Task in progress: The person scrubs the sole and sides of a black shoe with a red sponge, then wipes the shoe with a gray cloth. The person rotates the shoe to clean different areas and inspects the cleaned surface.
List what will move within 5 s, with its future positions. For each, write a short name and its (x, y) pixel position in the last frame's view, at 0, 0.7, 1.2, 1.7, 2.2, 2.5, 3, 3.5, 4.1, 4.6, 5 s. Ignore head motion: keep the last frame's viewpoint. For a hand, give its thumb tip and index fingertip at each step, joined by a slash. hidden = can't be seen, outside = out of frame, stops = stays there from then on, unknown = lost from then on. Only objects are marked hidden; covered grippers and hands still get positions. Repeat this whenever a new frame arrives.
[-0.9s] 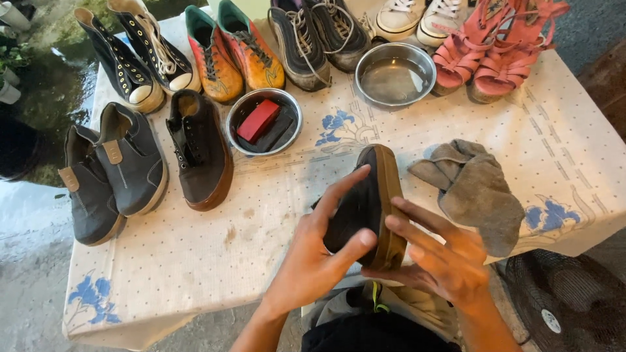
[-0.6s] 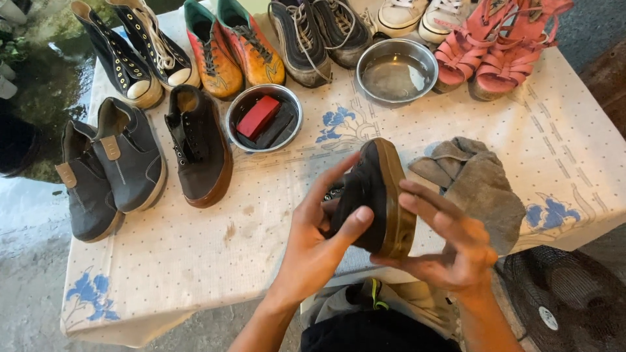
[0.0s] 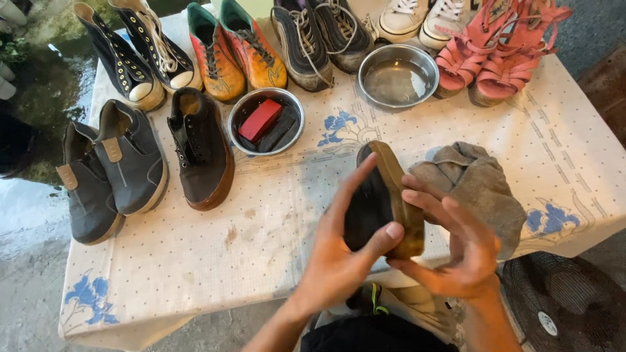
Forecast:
left hand: (397, 222)/(377, 157) (383, 220)/(368, 172) (380, 228)/(362, 172) (373, 233)/(351, 170) (388, 233)/(361, 166) (378, 230)/(355, 164) (381, 233)/(352, 171) (373, 238)/(361, 166) (382, 247)/(353, 160) (383, 234)/(349, 155) (372, 254)/(364, 158)
right hand: (393, 263)/(445, 198) (380, 260)/(407, 202) (388, 272)/(411, 211) (388, 273)/(410, 215) (392, 270)/(422, 214) (386, 274)/(413, 217) (385, 273)/(416, 219) (382, 281)/(414, 221) (385, 256)/(429, 201) (383, 253)/(424, 194) (380, 261)/(414, 202)

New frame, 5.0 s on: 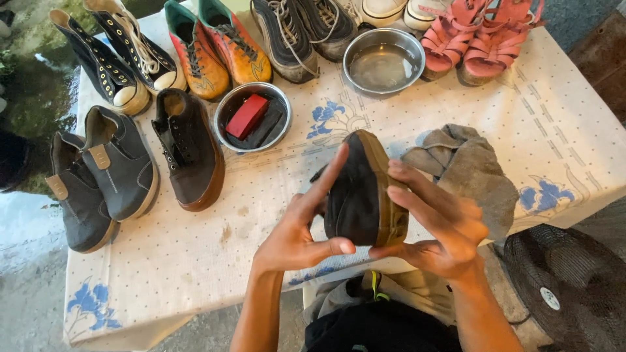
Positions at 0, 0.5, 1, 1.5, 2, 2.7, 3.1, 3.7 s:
black sneaker with brown gum sole: (364, 192) (371, 182) (377, 188) (420, 170) (343, 180) (355, 203) stops
left hand: (353, 245)/(343, 148) (362, 231)/(325, 162) (373, 243)/(349, 145) (388, 207)/(356, 118) (327, 125)/(341, 87) (339, 138)/(347, 125) (334, 144)/(341, 136) (337, 142)/(341, 134)
right hand: (366, 251)/(394, 189) (376, 240)/(413, 173) (383, 245)/(414, 183) (467, 201)/(476, 122) (367, 126)/(343, 91) (357, 135)/(348, 125) (360, 140)/(352, 129) (355, 139)/(350, 136)

